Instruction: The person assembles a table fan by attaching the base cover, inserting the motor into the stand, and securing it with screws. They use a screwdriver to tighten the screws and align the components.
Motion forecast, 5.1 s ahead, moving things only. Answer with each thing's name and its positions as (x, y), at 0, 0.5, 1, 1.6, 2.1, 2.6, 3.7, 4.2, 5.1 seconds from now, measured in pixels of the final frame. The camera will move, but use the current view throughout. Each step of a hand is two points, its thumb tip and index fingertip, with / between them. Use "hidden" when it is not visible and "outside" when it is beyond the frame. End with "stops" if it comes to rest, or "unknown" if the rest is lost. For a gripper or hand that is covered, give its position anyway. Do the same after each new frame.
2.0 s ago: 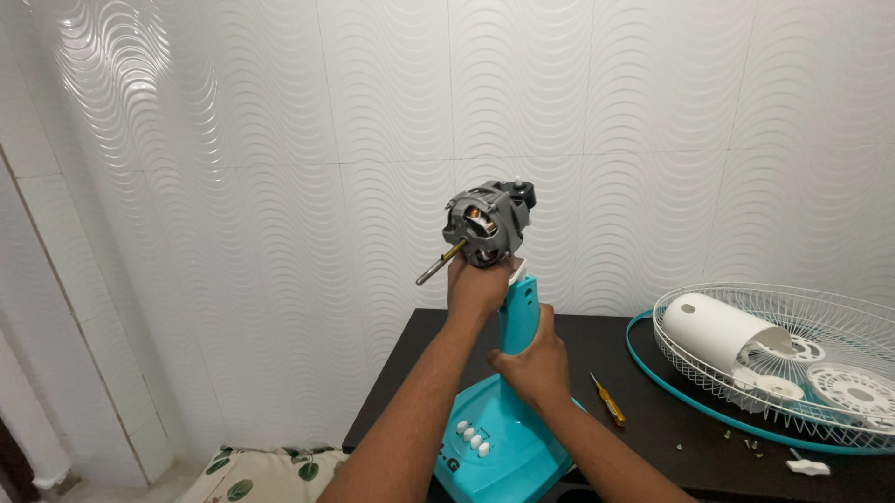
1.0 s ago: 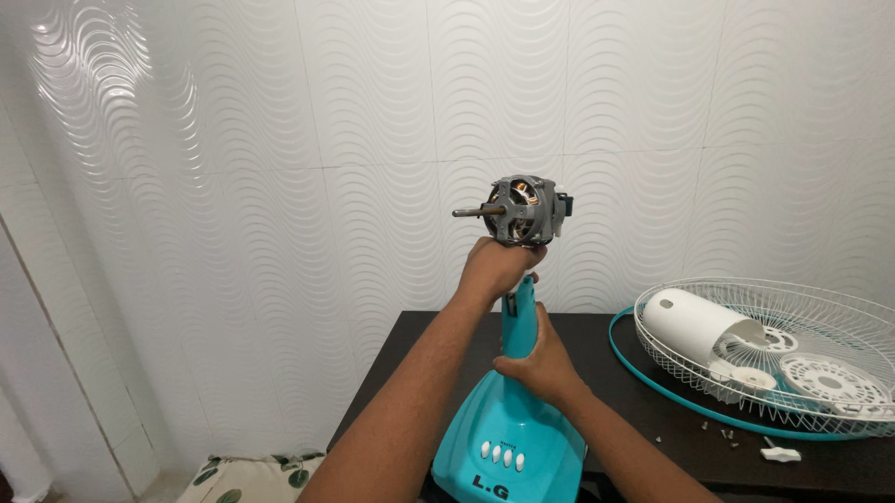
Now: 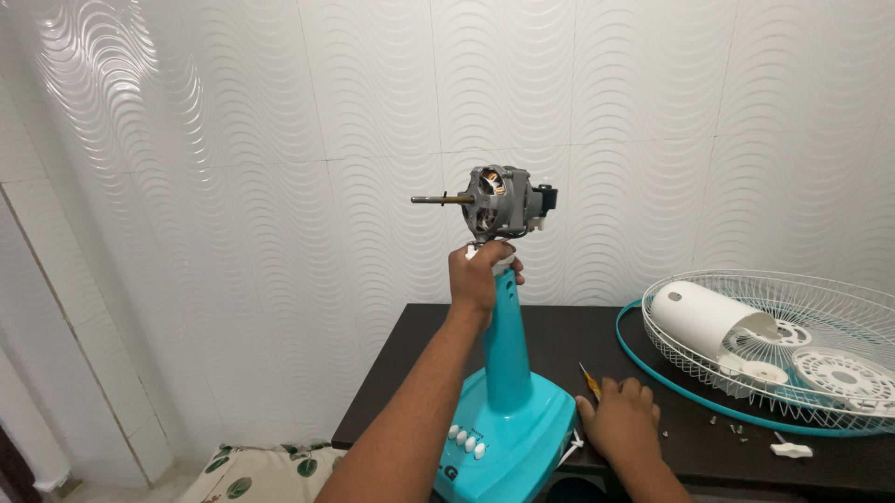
yellow-handled screwdriver: (593, 386) (552, 316) (538, 311) (517, 298) (514, 299) (525, 296) (515, 293) (519, 291) (597, 393)
left hand: (505, 246)/(516, 252) (489, 250)/(505, 252) (488, 250)/(505, 251) (487, 251)/(505, 252) (487, 252)/(505, 251) (487, 254)/(505, 250) (491, 251)/(508, 248) stops
right hand: (580, 396)/(603, 379) (564, 331)/(563, 316) (537, 315)/(541, 303) (522, 316)/(534, 309) (515, 306)/(535, 316) (532, 287)/(520, 312) (516, 291)/(530, 307) (523, 290)/(531, 301) (594, 401)/(601, 386)

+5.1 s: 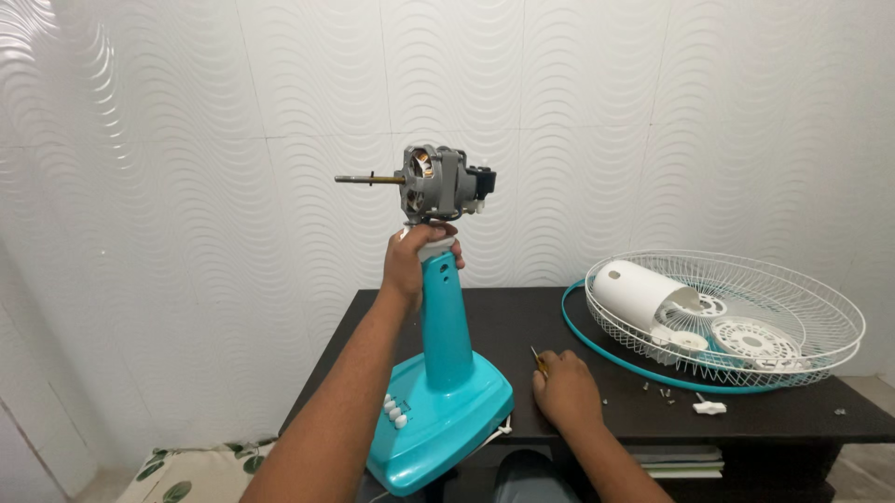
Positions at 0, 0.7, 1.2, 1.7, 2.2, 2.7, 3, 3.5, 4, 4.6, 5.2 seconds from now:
left hand: (437, 229)/(453, 231) (430, 222)/(446, 227) (434, 223)/(448, 228) (434, 224)/(449, 229) (434, 228)/(451, 230) (429, 229)/(449, 229) (428, 229)/(447, 227) (425, 223)/(439, 224) (419, 216)/(435, 225) stops
right hand: (537, 374)/(544, 359) (532, 359)/(546, 350) (533, 359)/(547, 351) (535, 360)/(548, 352) (535, 358)/(548, 353) (535, 358)/(547, 354) (537, 358)/(548, 355) (546, 343)/(546, 355) (541, 345)/(552, 348) (536, 372)/(554, 352) (536, 364)/(546, 355)

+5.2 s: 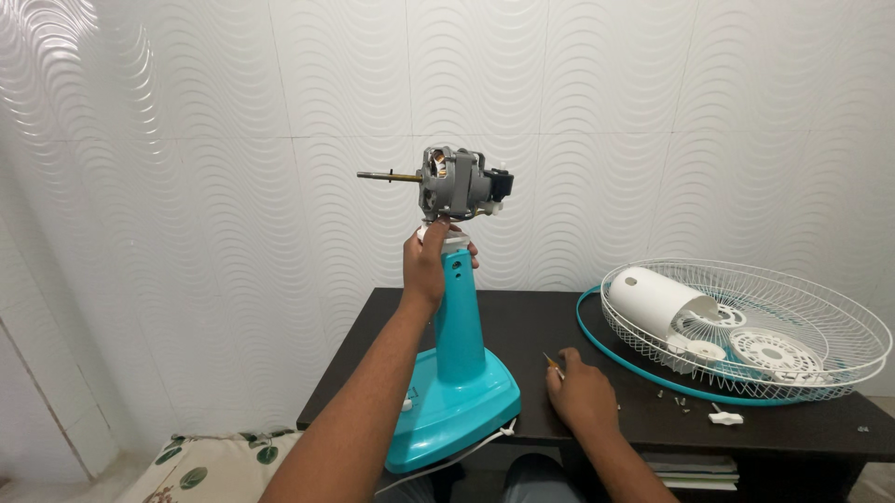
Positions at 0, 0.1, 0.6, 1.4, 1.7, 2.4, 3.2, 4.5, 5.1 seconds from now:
yellow-handled screwdriver: (558, 370) (563, 370) (574, 356) (559, 360) stops
right hand: (551, 370)/(562, 362) (553, 365)/(563, 359) (564, 363)/(570, 354) (570, 362)/(577, 364) (566, 359)/(582, 325) (584, 344)/(606, 305) (761, 322)/(750, 313) (720, 407)/(730, 406) (779, 424)/(823, 412)

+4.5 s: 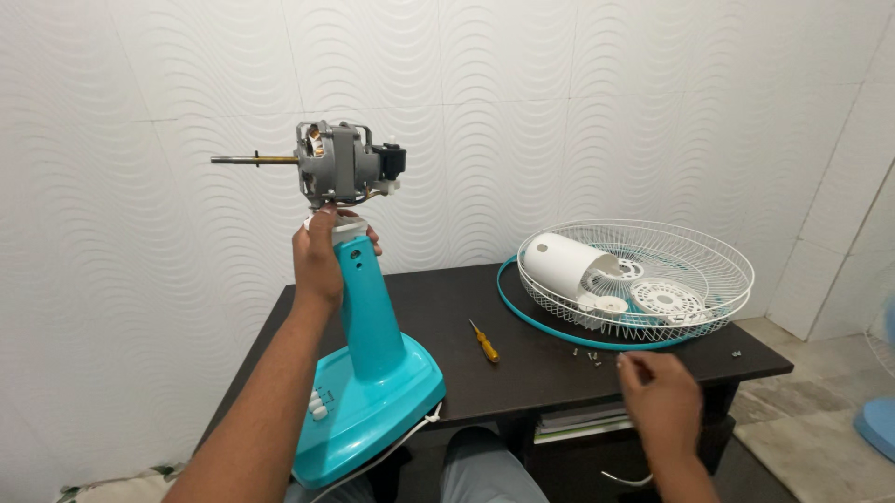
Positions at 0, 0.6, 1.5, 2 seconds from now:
white plastic motor cover: (566, 264) (566, 264) (562, 265) (552, 105)
left hand: (326, 207)/(357, 220) (326, 209)/(354, 221) (327, 212)/(356, 224) (329, 211)/(302, 223)
right hand: (622, 361)/(630, 358) (670, 365)/(703, 348) (578, 250)/(565, 228) (603, 94)/(614, 46)

